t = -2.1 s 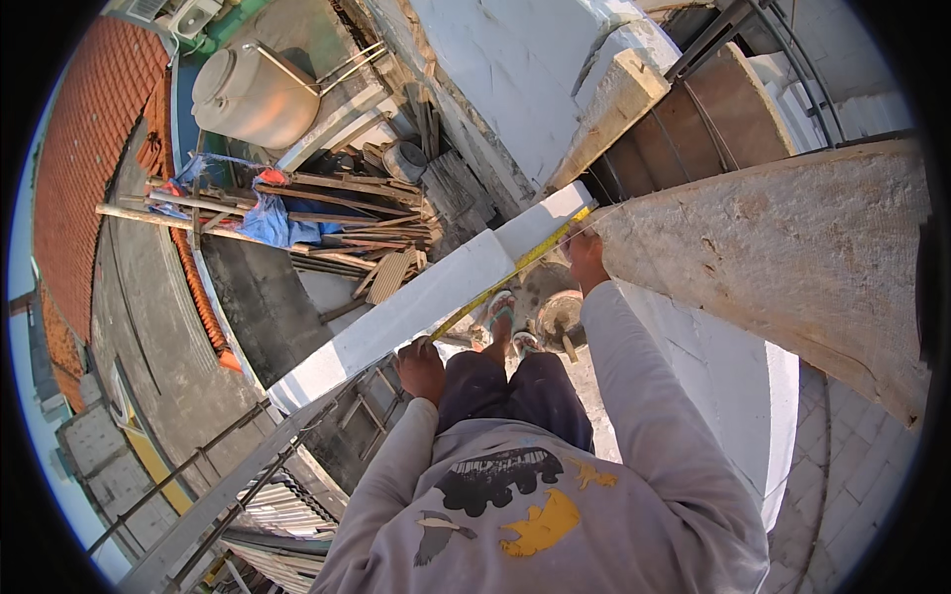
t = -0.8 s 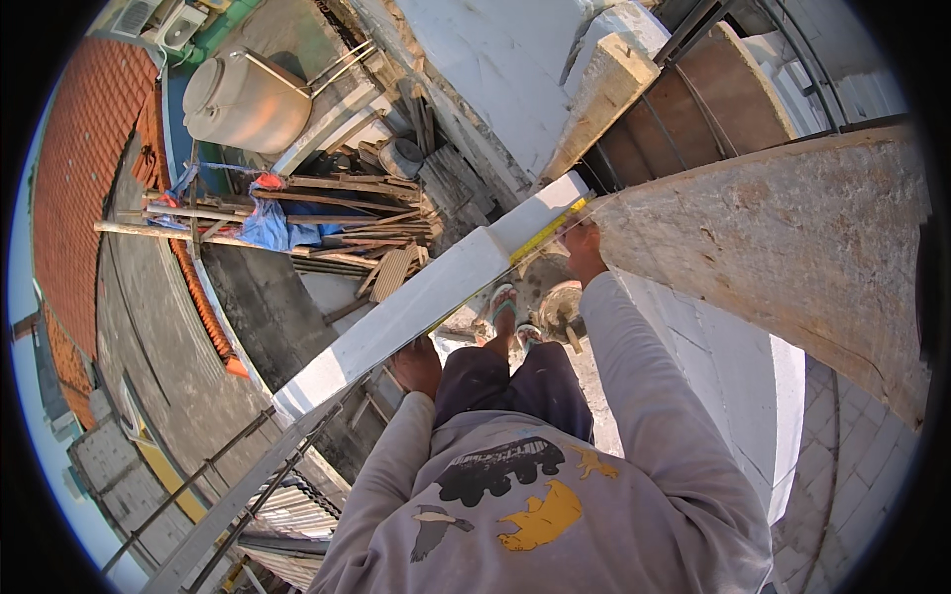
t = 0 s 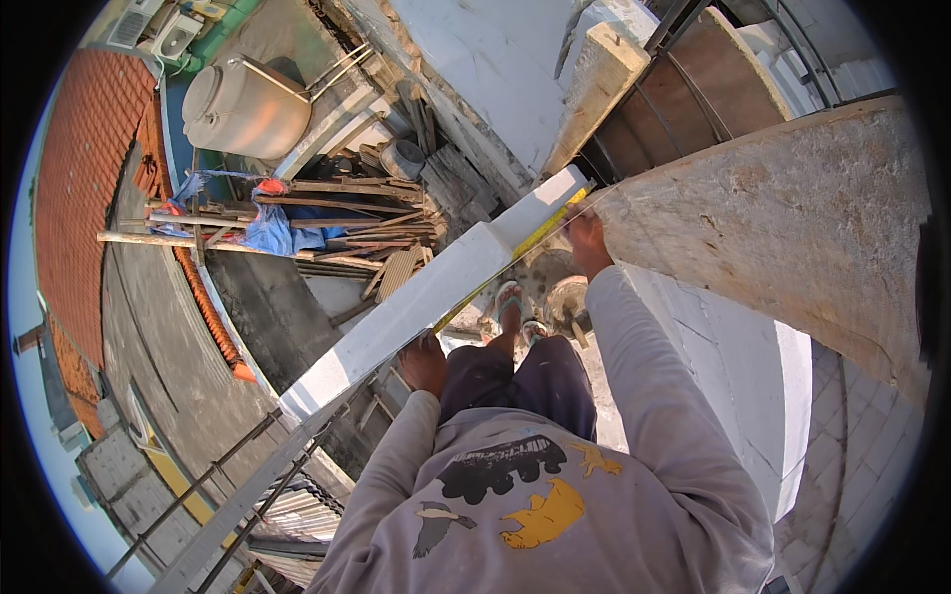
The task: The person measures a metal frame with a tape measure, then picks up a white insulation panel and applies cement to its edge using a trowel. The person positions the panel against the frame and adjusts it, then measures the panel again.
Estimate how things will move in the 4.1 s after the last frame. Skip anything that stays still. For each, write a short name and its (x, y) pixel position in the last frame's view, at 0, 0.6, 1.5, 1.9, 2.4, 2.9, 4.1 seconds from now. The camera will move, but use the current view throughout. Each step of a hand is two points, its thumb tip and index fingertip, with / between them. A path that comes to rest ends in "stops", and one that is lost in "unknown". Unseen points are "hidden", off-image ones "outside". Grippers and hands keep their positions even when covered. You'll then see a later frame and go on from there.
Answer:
yellow tape measure: (498, 273) (518, 313) (631, 371) (629, 410) (625, 444) hidden (815, 245)
left hand: (430, 336)/(425, 333) (479, 340)/(480, 337) (616, 368)/(608, 364) (592, 395)/(591, 383) (613, 457)/(605, 453) (679, 461)/(672, 458) (818, 266)/(813, 264)
right hand: (567, 208)/(565, 206) (559, 305)/(555, 308) (637, 499)/(631, 494) (689, 504)/(685, 499) (731, 477)/(726, 475) (781, 442)/(777, 441) (865, 270)/(862, 269)

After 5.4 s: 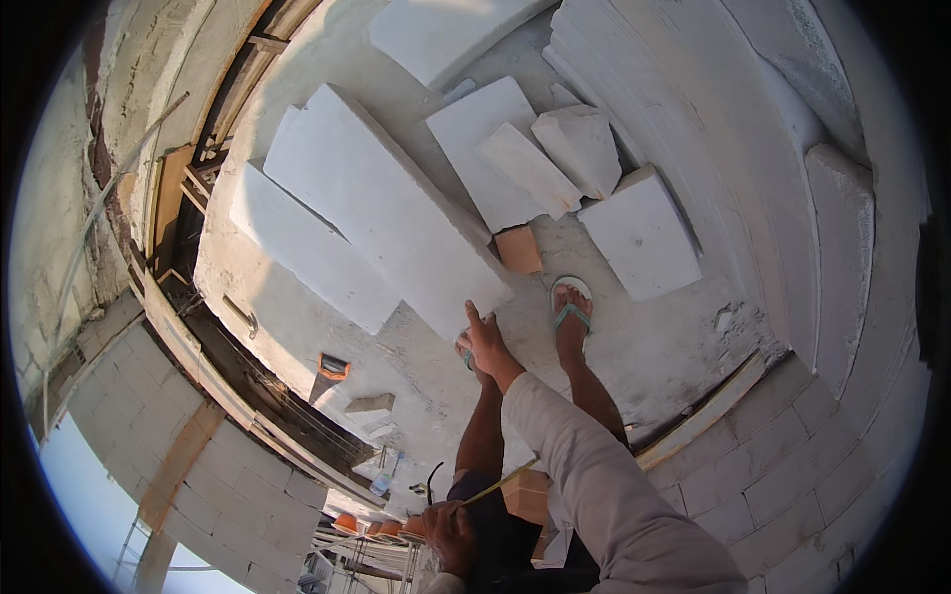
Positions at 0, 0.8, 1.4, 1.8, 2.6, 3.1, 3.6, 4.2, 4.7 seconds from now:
yellow tape measure: (483, 492) (508, 494) (473, 450) (414, 503) (368, 517) (377, 506) (654, 514) (749, 533) hidden
short white rectangular block: (640, 236) (614, 243) (634, 344) (673, 447) (666, 467) (717, 474) (749, 446) (839, 362) (823, 376)
left hand: (464, 510)/(462, 506) (485, 516)/(483, 512) (471, 472)/(456, 459) (410, 527)/(408, 520) (380, 533)/(377, 523) (372, 538)/(358, 517) (690, 502)/(663, 486) (779, 497)/(758, 494) (745, 550)/(726, 548)
right hand: (465, 303)/(481, 312) (625, 267)/(653, 235) (632, 393)/(669, 363) (652, 490)/(696, 460) (650, 497)/(689, 467) (686, 507)/(712, 490) (738, 470)/(743, 466) (830, 394)/(836, 391) (818, 403)/(826, 391)

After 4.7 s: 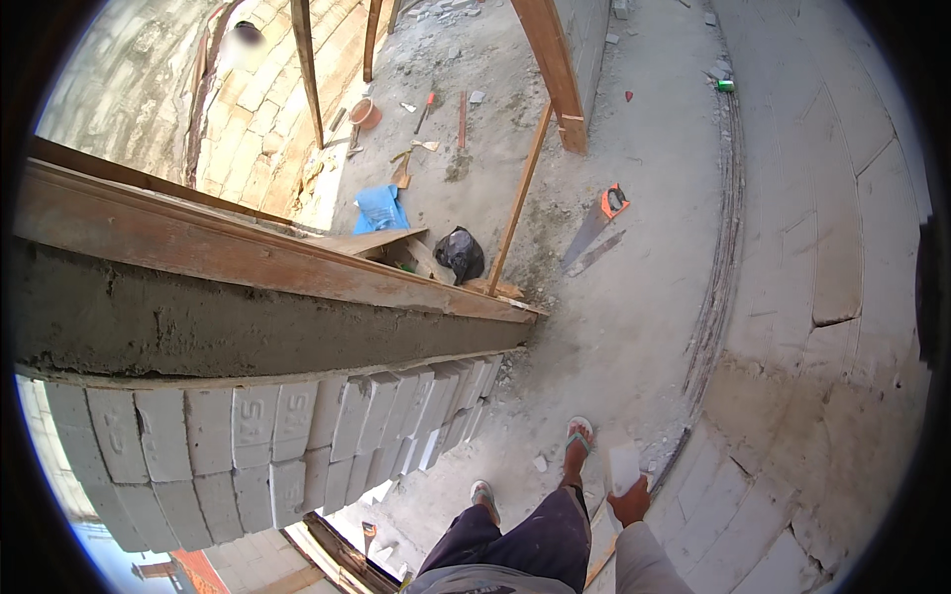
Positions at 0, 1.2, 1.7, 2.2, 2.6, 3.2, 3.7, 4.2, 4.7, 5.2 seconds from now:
yellow tape measure: hidden outside outside (441, 589) (437, 574) (425, 568) stops
short white rectangular block: (624, 468) (441, 505) (389, 552) (424, 564) stops
left hand: (394, 557)/(396, 558) outside outside outside (448, 581)/(451, 578) (435, 576)/(437, 573) stops
right hand: (608, 496)/(639, 478) (455, 526)/(438, 503) (384, 547)/(374, 547) (411, 566)/(418, 567) (404, 562)/(405, 563) (409, 558)/(407, 559) (403, 550)/(401, 550) stops

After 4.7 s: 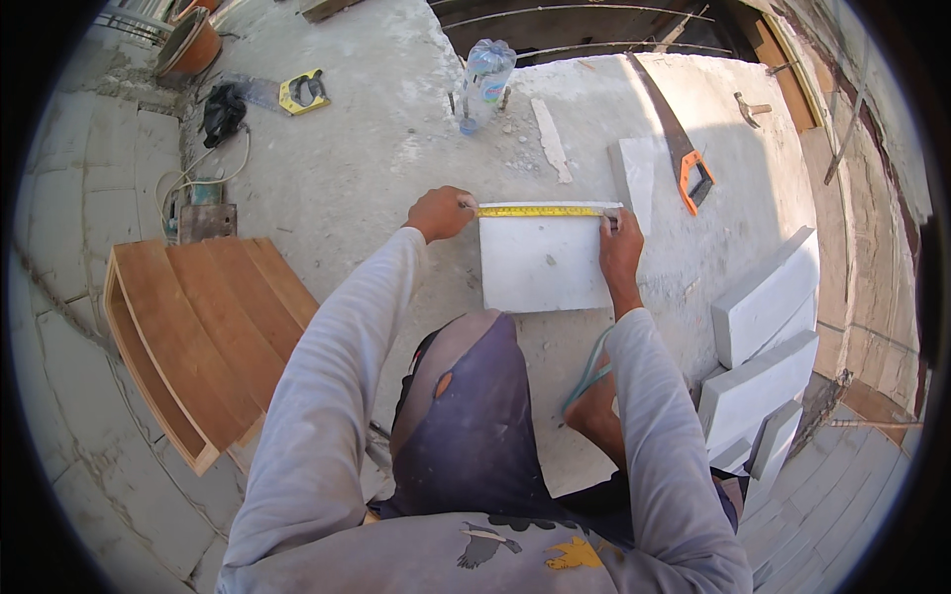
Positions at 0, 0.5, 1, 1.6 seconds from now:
yellow tape measure: (532, 211) (531, 211) (529, 230) (547, 325)
left hand: (471, 213)/(471, 212) (471, 213)/(471, 210) (469, 235)/(468, 231) (461, 340)/(458, 321)
right hand: (606, 220)/(612, 213) (604, 220)/(609, 216) (603, 234)/(608, 231) (587, 339)/(597, 324)

